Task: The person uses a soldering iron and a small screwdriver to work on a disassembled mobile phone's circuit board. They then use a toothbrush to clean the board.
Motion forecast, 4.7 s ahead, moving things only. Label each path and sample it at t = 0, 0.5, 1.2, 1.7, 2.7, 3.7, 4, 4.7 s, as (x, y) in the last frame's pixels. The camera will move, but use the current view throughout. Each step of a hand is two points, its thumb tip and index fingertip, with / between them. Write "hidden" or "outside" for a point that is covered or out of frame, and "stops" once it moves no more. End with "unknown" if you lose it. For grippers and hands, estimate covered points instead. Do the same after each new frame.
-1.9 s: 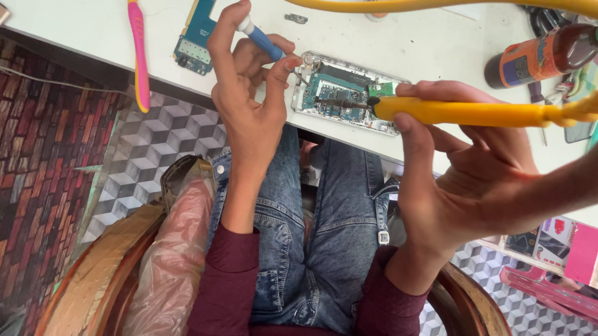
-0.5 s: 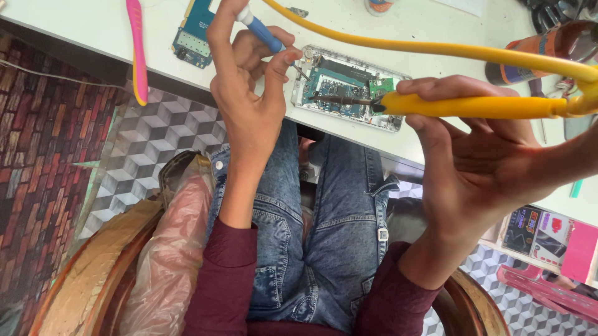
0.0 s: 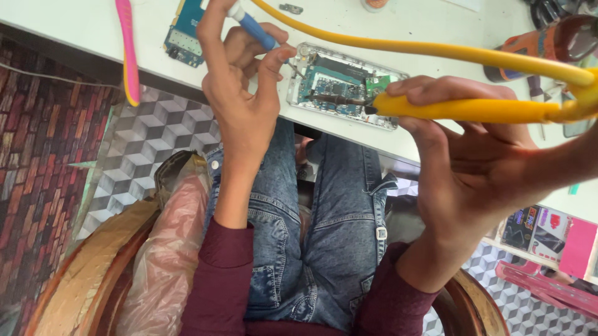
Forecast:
yellow soldering iron: (435, 108) (435, 110) (463, 88) (467, 91) (468, 96) (500, 21) (499, 37) (478, 97)
left hand: (272, 45)/outside (275, 43)/outside (278, 46)/(239, 0) (287, 39)/outside (287, 39)/outside (275, 43)/outside stops
right hand: (417, 105)/outside (413, 101)/outside (421, 102)/outside (412, 102)/outside (422, 108)/outside (477, 13)/(535, 1) (480, 32)/(529, 30) (448, 89)/(516, 74)

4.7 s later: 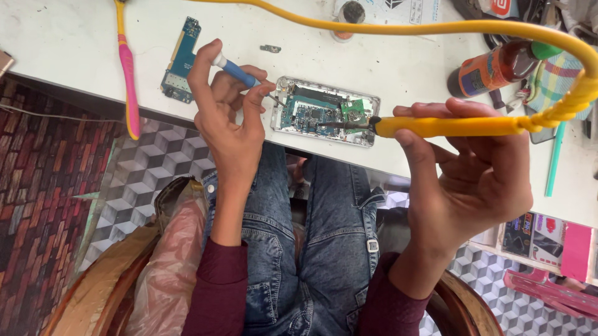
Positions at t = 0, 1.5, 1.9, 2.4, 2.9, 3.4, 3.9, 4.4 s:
yellow soldering iron: (426, 127) (432, 122) (427, 123) (428, 122) (421, 125) (414, 123) (411, 119) (399, 119)
right hand: (402, 120)/(453, 108) (416, 127)/(461, 107) (408, 126)/(442, 117) (410, 126)/(447, 118) (404, 133)/(442, 124) (397, 127)/(431, 118) (394, 123)/(427, 115) (380, 121)/(412, 109)

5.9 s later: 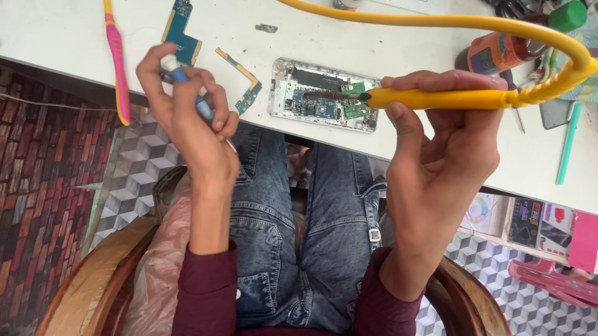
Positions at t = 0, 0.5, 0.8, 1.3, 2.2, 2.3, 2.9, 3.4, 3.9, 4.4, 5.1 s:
small blue screwdriver with white cap: (202, 106) (229, 93) (222, 97) (229, 98) (235, 96) (253, 90) (256, 77) (284, 77) (260, 101) (254, 101) (245, 113)
L-shaped teal circuit board: (251, 81) (252, 81) (249, 78) (258, 73) (268, 75) (281, 70) (285, 71) (305, 77) (294, 82) (288, 85) (283, 87)
left hand: (194, 75)/(170, 44) (239, 108)/(229, 69) (241, 102)/(223, 70) (238, 88)/(234, 81) (251, 89)/(248, 75) (254, 87)/(257, 77) (267, 74)/(259, 60) (291, 76)/(285, 58) (287, 106)/(268, 91) (271, 110)/(257, 88) (262, 104)/(250, 97)
right hand: (393, 106)/(432, 83) (396, 109)/(434, 85) (397, 109)/(434, 85) (391, 105)/(432, 83) (392, 107)/(433, 87) (393, 104)/(432, 87) (397, 110)/(436, 95) stops

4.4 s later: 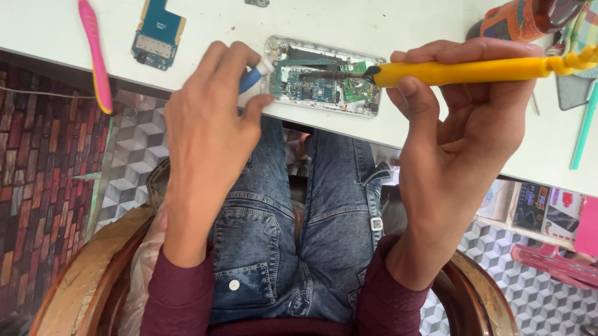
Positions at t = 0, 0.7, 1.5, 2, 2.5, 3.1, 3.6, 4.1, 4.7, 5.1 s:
small blue screwdriver with white cap: (248, 81) (238, 95) (247, 100) (255, 90) (258, 75) (255, 68) (269, 66) (264, 60) (278, 64) (279, 61)
L-shaped teal circuit board: (285, 63) (279, 66) (282, 66) (289, 65) (291, 67) (288, 67) (291, 67) (287, 67) (291, 69) (281, 75)
left hand: (266, 92)/(250, 67) (257, 84)/(243, 77) (269, 92)/(258, 79) (285, 106)/(268, 63) (287, 102)/(277, 53) (284, 106)/(275, 53) (287, 105)/(281, 43) (280, 96)/(278, 37) (280, 99)/(285, 40) (285, 101)/(287, 38)
right hand: (405, 85)/(449, 65) (407, 86)/(451, 64) (404, 90)/(444, 68) (409, 94)/(447, 72) stops

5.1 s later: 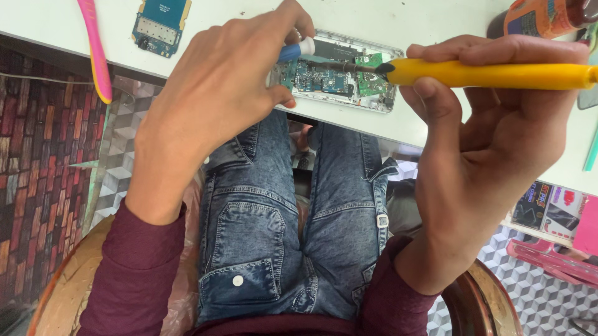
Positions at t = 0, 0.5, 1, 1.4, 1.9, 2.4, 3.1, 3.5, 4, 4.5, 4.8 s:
yellow soldering iron: (452, 74) (449, 78) (459, 81) (460, 82) (465, 84) (492, 66) (469, 13) (459, 11) (483, 61) (458, 63) (446, 60)
small blue screwdriver with white cap: (290, 52) (284, 44) (275, 55) (276, 53) (276, 57) (232, 168) (251, 122) (266, 105) hidden hidden hidden
L-shaped teal circuit board: (292, 67) (311, 43) (309, 49) (308, 52) (312, 54) (296, 50) stops
left hand: (293, 94)/(300, 28) (300, 87)/(296, 18) (289, 68)/(292, 28) (294, 65)/(296, 27) (298, 74)/(295, 38) (245, 165)/(229, 142) (245, 131)/(239, 103) (250, 110)/(249, 104) (253, 104)/(255, 110) (262, 99)/(263, 103) (261, 100)/(261, 102)
right hand: (427, 94)/(474, 72) (429, 96)/(478, 77) (433, 98)/(482, 85) (435, 94)/(487, 86) (434, 94)/(488, 91) (475, 64)/(528, 74) (455, 15)/(486, 17) (445, 15)/(479, 23) (465, 53)/(531, 46) (425, 85)/(484, 51) (416, 74)/(475, 42)

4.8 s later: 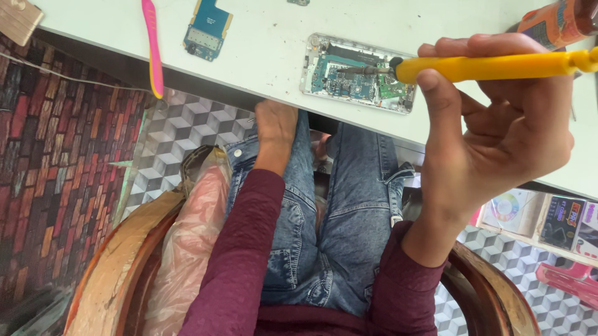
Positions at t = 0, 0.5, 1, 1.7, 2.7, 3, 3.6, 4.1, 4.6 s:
yellow soldering iron: (458, 68) (452, 67) (451, 65) (457, 68) (477, 69) (470, 71) (465, 66) (453, 66) (447, 63)
small blue screwdriver with white cap: hidden hidden hidden hidden (334, 86) (342, 99) (321, 94) (317, 99) (321, 110)
left hand: (285, 108)/(285, 111) (284, 109)/(284, 114) (284, 108)/(284, 113) (256, 99)/(255, 96) (338, 86)/(334, 73) (345, 97)/(349, 89) (327, 93)/(337, 94) (321, 100)/(327, 94) (330, 107)/(335, 104)
right hand: (432, 80)/(481, 53) (426, 64)/(472, 51) (424, 61)/(473, 45) (438, 75)/(475, 66) (451, 93)/(493, 72) (452, 98)/(491, 77) (438, 85)/(479, 65) (434, 73)/(477, 43) (434, 78)/(498, 30)

